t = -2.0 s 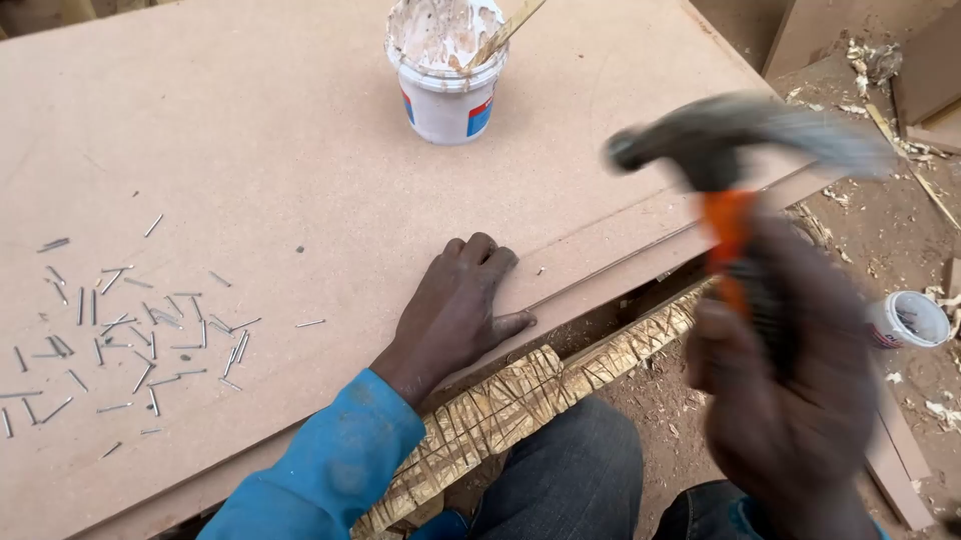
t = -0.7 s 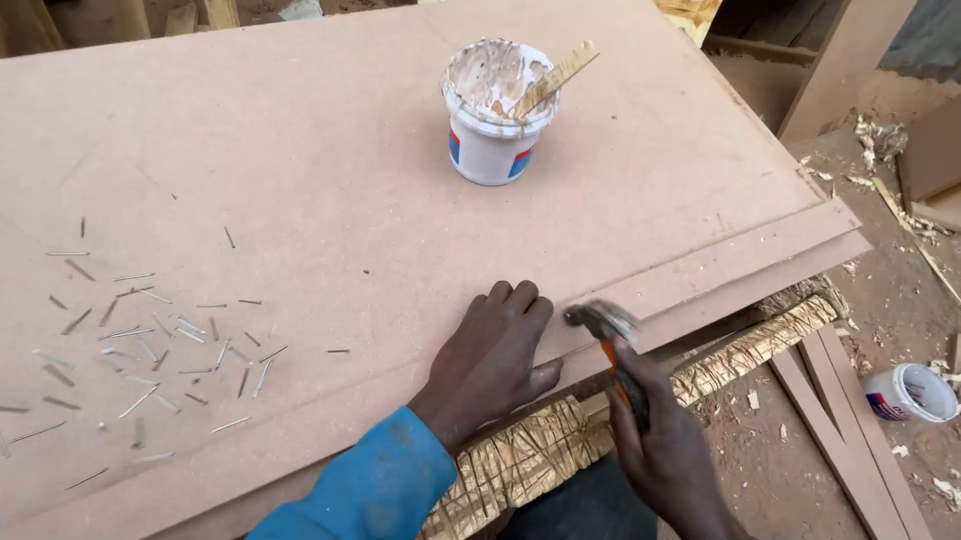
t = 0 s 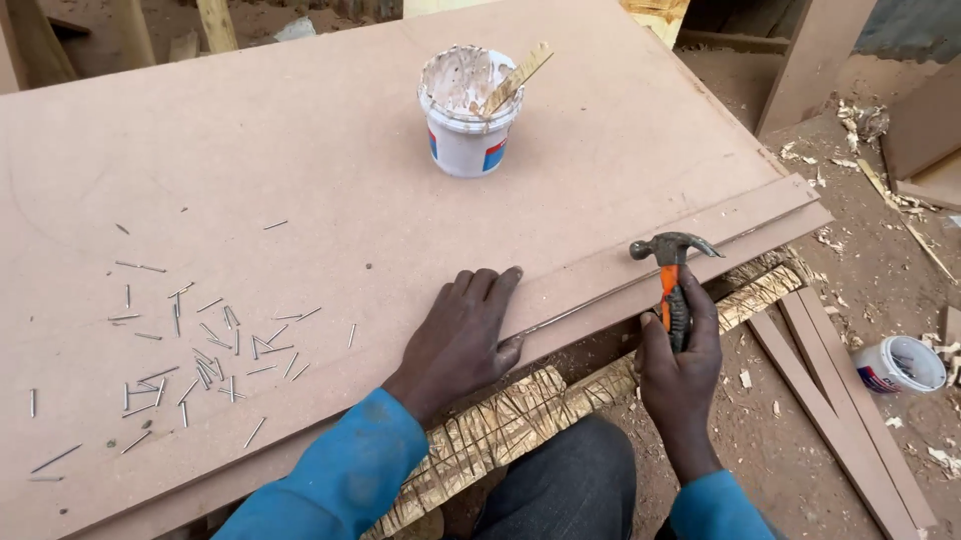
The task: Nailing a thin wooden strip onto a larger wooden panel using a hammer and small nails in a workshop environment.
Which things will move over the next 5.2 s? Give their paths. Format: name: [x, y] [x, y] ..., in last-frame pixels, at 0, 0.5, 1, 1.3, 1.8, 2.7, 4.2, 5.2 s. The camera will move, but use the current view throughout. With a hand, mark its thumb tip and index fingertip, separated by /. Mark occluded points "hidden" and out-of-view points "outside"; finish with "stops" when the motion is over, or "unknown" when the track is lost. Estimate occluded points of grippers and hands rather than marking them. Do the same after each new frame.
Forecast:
claw hammer with orange and black handle: [670, 279] [675, 285] [668, 285] [667, 285] [666, 284] [671, 289] [494, 351] [574, 342]
small steel nail: [353, 336] [353, 336] [353, 336] [353, 336] [353, 336] [435, 315] [436, 333] [438, 341]
left hand: [518, 347]/[516, 279] [375, 372]/[360, 321] [372, 329]/[344, 306] [344, 311]/[344, 309] [312, 297]/[312, 300] [434, 319]/[442, 314] [429, 333]/[442, 329] [422, 393]/[394, 342]
right hand: [656, 319]/[686, 274] [652, 314]/[691, 280] [647, 314]/[683, 281] [645, 314]/[681, 281] [641, 315]/[679, 278] [650, 319]/[687, 284] [501, 418]/[514, 350] [572, 392]/[585, 330]

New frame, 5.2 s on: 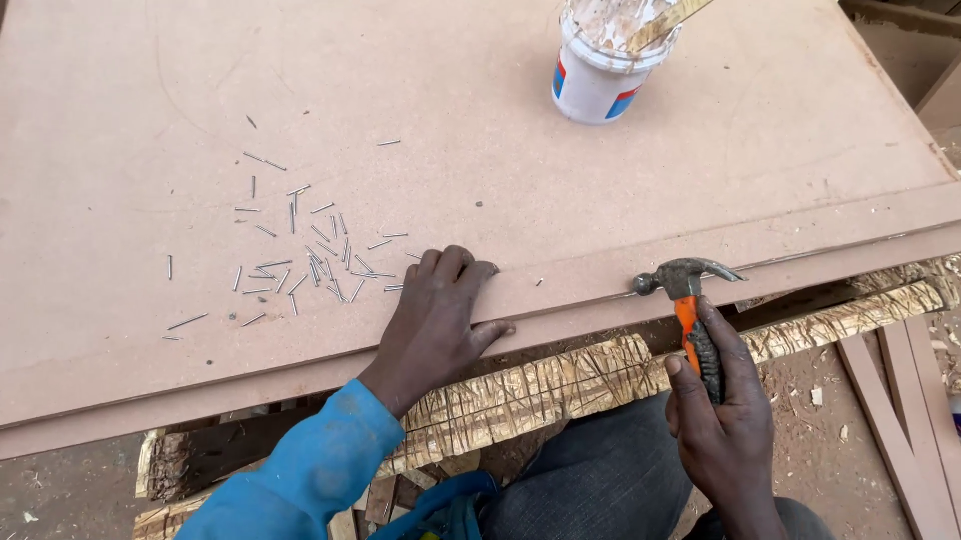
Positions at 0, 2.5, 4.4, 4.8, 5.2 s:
claw hammer with orange and black handle: [686, 312] [601, 271] [672, 324] [663, 307] [668, 307]
pile of small nails: [311, 258] [311, 258] hidden [336, 199] [344, 155]
left hand: [512, 331]/[493, 277] [508, 325]/[495, 278] [457, 228]/[459, 161] [325, 144]/[340, 118] [387, 209]/[388, 204]
right hand: [676, 361]/[700, 302] [598, 328]/[619, 269] [654, 366]/[673, 329] [638, 337]/[683, 305] [640, 341]/[689, 305]

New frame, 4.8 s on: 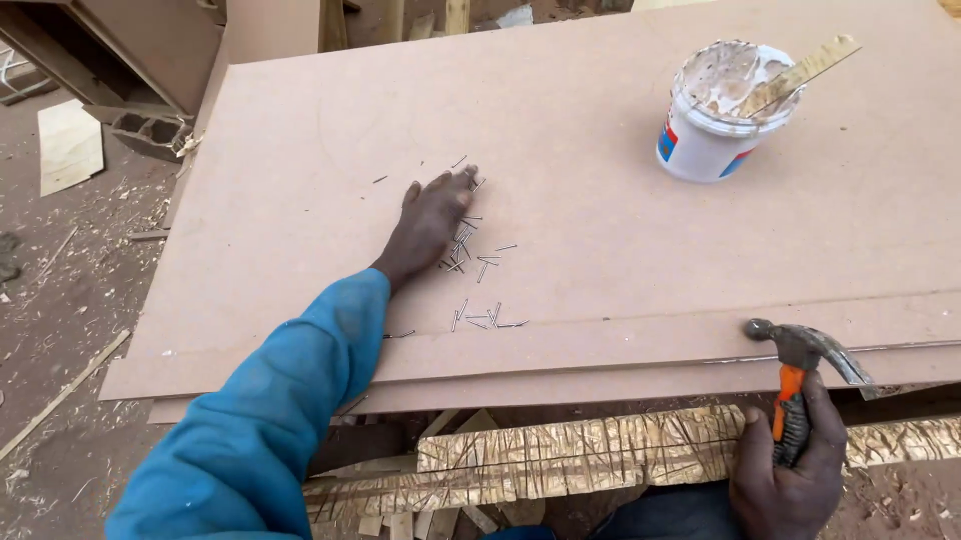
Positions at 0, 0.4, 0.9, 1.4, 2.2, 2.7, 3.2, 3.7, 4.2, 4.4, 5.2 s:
claw hammer with orange and black handle: [791, 382] [798, 383] [805, 378] [808, 384] [660, 387] [566, 372] [610, 386] [710, 359] [734, 352] [746, 371] [729, 396]
pile of small nails: [463, 240] [474, 203] [466, 224] stops
small steel nail: hidden hidden hidden [500, 316] [511, 332] [513, 331] [521, 332] [514, 344] stops
left hand: [464, 195]/[476, 172] [507, 253]/[507, 249] [483, 262]/[480, 248] [488, 332]/[500, 330] [503, 338]/[513, 325] [505, 338]/[513, 326] [506, 338]/[517, 322] [457, 314]/[501, 309] [503, 316]/[527, 311] [485, 230]/[514, 234] [355, 416]/[354, 411]
right hand: [759, 410]/[817, 384] [761, 415]/[825, 385] [769, 412]/[826, 377] [766, 415]/[827, 374] [650, 453]/[684, 371] [572, 439]/[588, 365] [583, 439]/[610, 358] [698, 414]/[727, 341] [718, 403]/[755, 339] [732, 421]/[762, 355] [716, 446]/[747, 376]

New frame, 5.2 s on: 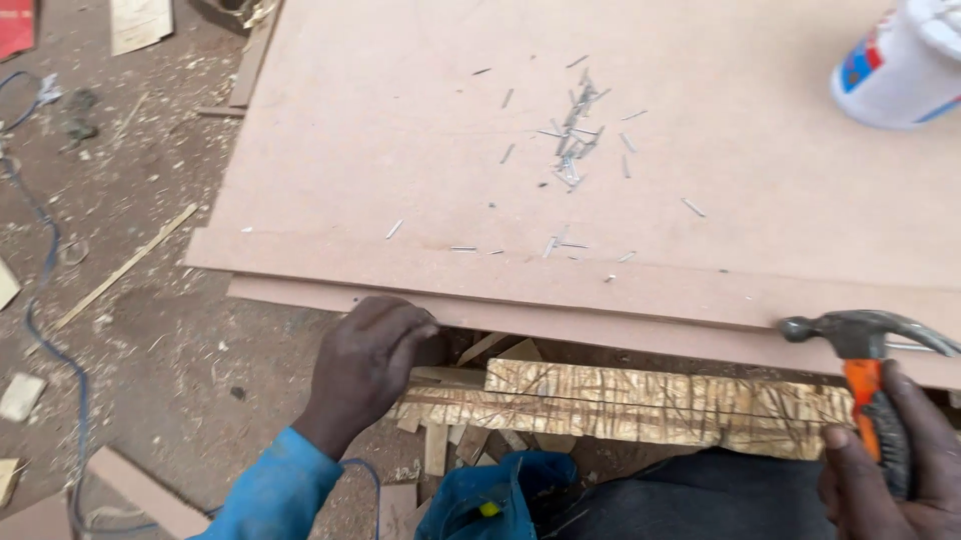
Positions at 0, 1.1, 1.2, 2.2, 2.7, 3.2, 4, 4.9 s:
claw hammer with orange and black handle: [863, 381] [731, 340] [720, 332] [651, 282] [903, 405] [638, 321] [903, 405] [939, 414]
pile of small nails: [574, 132] [574, 132] [574, 132] [574, 132] [574, 132] [574, 132] [607, 178] [693, 143]
left hand: [430, 330]/[429, 324] [539, 326]/[538, 251] [540, 326]/[536, 254] [531, 327]/[521, 268] [537, 326]/[529, 266] [542, 322]/[551, 262] [633, 193]/[662, 142] [679, 103]/[674, 107]
right hand: [833, 431]/[892, 363] [721, 414]/[760, 332] [706, 408]/[756, 328] [660, 367]/[681, 296] [732, 403]/[743, 392] [651, 359]/[659, 297] [863, 454]/[932, 396] [905, 456]/outside

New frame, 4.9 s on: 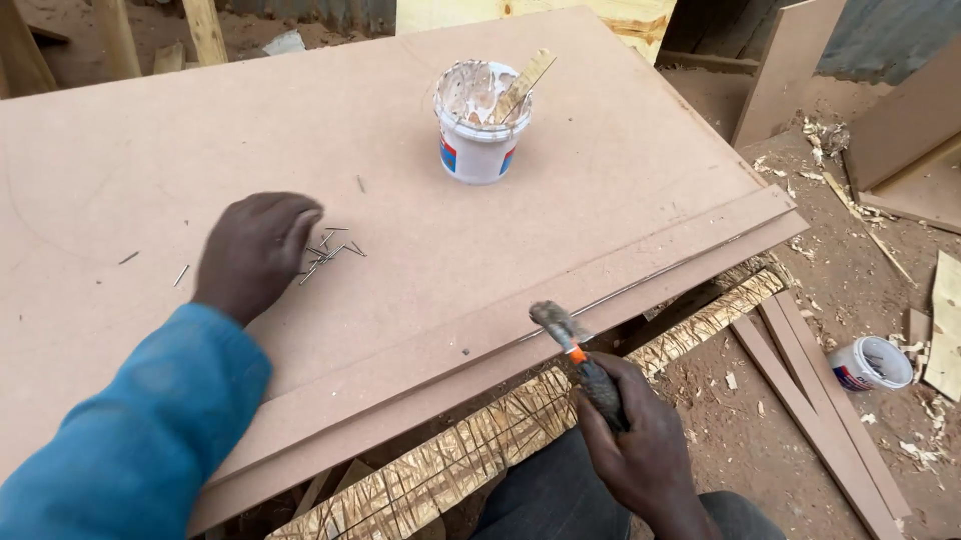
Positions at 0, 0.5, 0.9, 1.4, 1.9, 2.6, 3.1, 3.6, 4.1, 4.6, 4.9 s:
claw hammer with orange and black handle: [577, 355] [490, 311] [543, 320] [616, 272] [614, 275] [621, 277] [628, 275] [621, 272] [612, 269] stops
large MDF panel: [360, 240] [360, 240] [402, 232] [462, 204] [443, 214] stops
thin MDF strip: [443, 351] [443, 351] [476, 351] [533, 323] stops
pile of small nails: [321, 249] [400, 239] stops
small steel nail: hidden hidden hidden hidden hidden hidden hidden hidden [354, 334] [360, 372] [381, 369]
right hand: [576, 396]/[593, 348] [511, 344]/[504, 301] [561, 350]/[555, 307] [632, 309]/[623, 266] [632, 314]/[628, 267] [625, 312]/[621, 274] [629, 308]/[624, 263] [631, 311]/[634, 263] [625, 308]/[621, 265] stops

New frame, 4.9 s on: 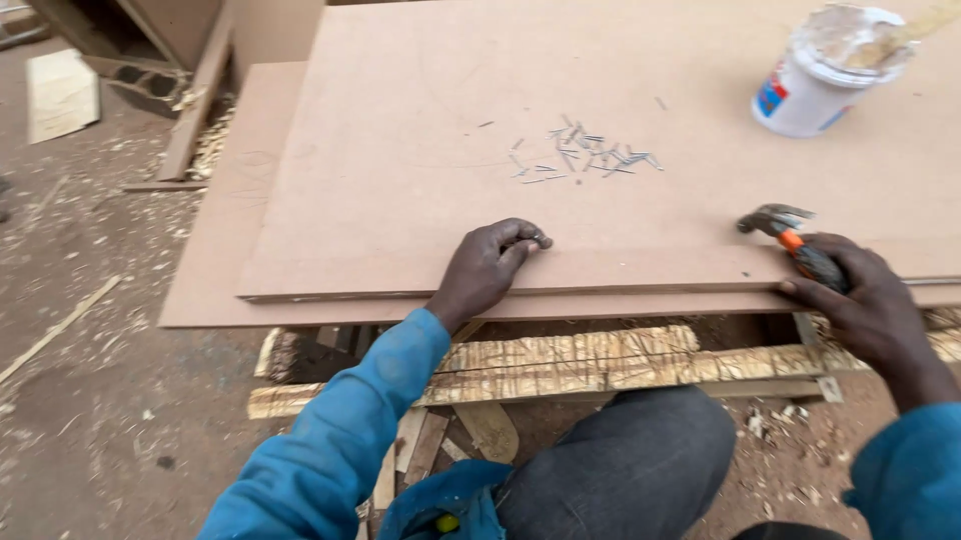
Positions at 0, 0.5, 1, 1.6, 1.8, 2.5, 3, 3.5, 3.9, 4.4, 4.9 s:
claw hammer with orange and black handle: [790, 240] [788, 247] [659, 267] [604, 261] [686, 302] [686, 273] [678, 251] [675, 254] [671, 250] [668, 258] [637, 241]
thin MDF strip: [691, 267] [691, 267] [691, 267] [691, 267] [691, 267] [691, 267] [657, 272] [646, 269] [594, 268] [645, 264] [664, 268]
small steel nail: [541, 243] [557, 253] [556, 260] [553, 263] stops
left hand: [531, 241]/[545, 244] [546, 255]/[559, 257] [546, 259]/[560, 261] [548, 259]/[560, 260] [548, 261]/[557, 266] [455, 297]/[451, 237] [295, 311]/[266, 252] [296, 302]/[272, 257] [292, 291]/[267, 245] [286, 300]/[273, 259] [294, 301]/[275, 264]
right hand: [787, 284]/[797, 245] [756, 282]/[768, 262] [662, 326]/[685, 260] [615, 319]/[631, 259] [645, 333]/[664, 285] [687, 321]/[704, 268] [679, 289]/[690, 244] [673, 285]/[685, 248] [629, 258]/[642, 222] [667, 292]/[687, 254] [638, 294]/[662, 240]

